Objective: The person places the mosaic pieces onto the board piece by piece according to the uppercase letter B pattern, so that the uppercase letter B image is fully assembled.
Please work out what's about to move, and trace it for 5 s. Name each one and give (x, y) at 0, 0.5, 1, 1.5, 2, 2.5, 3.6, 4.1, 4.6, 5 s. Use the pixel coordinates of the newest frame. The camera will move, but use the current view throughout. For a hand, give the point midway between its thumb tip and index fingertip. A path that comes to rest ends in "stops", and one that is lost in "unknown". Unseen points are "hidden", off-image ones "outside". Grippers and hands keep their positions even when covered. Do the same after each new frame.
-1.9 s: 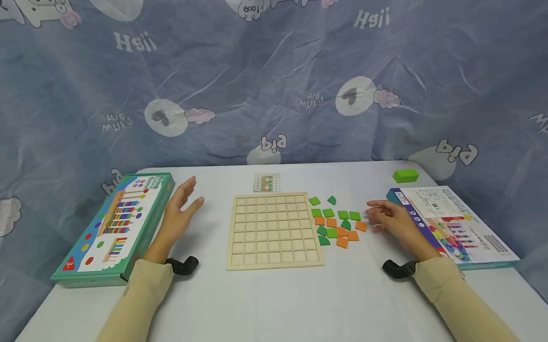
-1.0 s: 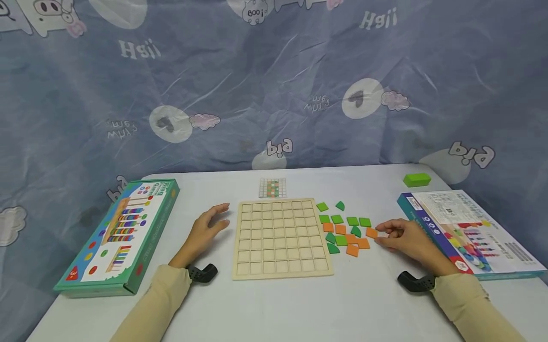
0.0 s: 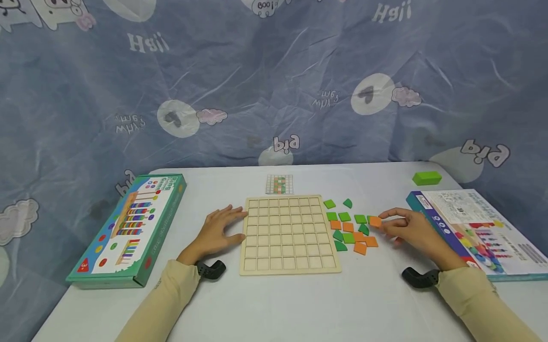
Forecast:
orange square tile: (374, 221) (354, 215) (333, 210) (317, 208) (299, 206) (284, 201) (273, 208) stops
right hand: (386, 224) (363, 217) (342, 211) (327, 207) (309, 206) (294, 202) (283, 208) stops

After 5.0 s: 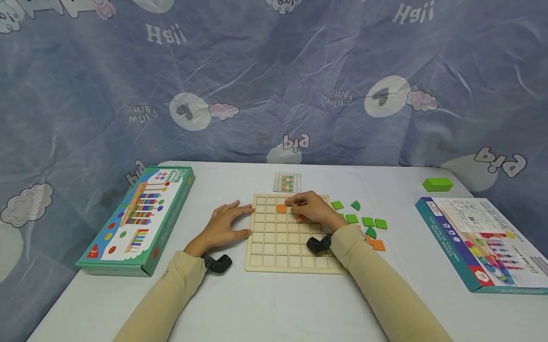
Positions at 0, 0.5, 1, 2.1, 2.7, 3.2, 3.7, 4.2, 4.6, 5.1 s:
light green square tile: hidden hidden (337, 205) (337, 205) (336, 200) (327, 194) (314, 191) (298, 195) (294, 200) (292, 205)
right hand: (295, 206) (315, 191) (347, 187) (347, 204) (346, 202) (336, 195) (324, 192) (309, 196) (303, 200) (302, 205)

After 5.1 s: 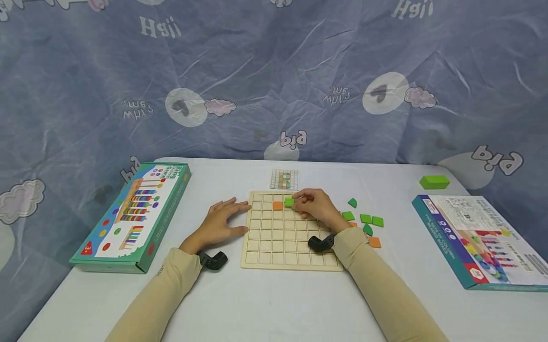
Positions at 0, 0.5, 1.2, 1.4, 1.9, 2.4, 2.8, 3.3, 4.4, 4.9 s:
dark green quarter-circle tile: hidden hidden hidden hidden hidden (352, 203) (352, 203) (352, 203) (341, 194) (324, 194)
right hand: (299, 202) (299, 204) (298, 202) (300, 199) (323, 185) (348, 183) (359, 190) (360, 198) (349, 193) (332, 191)

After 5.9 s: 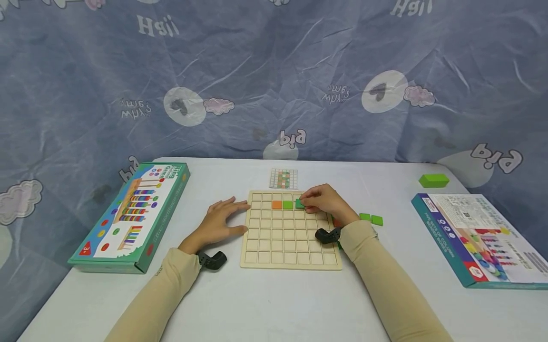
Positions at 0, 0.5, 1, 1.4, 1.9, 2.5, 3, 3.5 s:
right hand: (307, 201) (305, 202) (305, 202) (307, 198) (329, 194) (343, 206) stops

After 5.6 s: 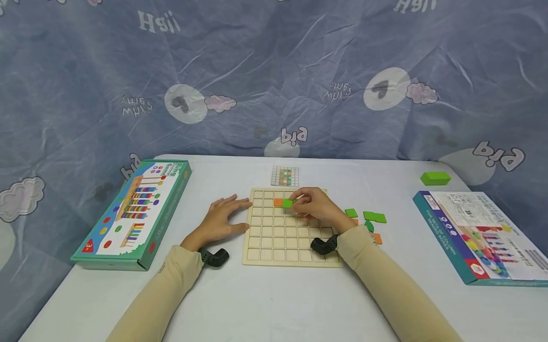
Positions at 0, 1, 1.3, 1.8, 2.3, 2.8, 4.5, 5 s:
light green square tile: (288, 203) (279, 211) stops
orange square tile: (341, 220) (341, 220) hidden hidden hidden (340, 220) (313, 204) (303, 206)
right hand: (297, 205) (287, 212) (289, 211) (310, 206) (338, 212) (348, 218) (324, 206) (312, 207)

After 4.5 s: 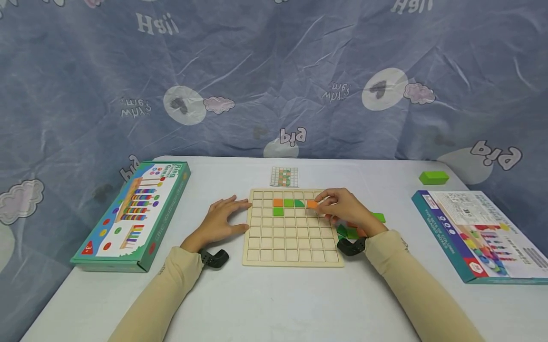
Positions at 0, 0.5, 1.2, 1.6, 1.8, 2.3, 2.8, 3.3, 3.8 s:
orange square tile: (313, 204) (303, 207) (300, 211) stops
right hand: (323, 206) (311, 207) (309, 211) (309, 211) (312, 211) (330, 214) (355, 214) (360, 220) (355, 221)

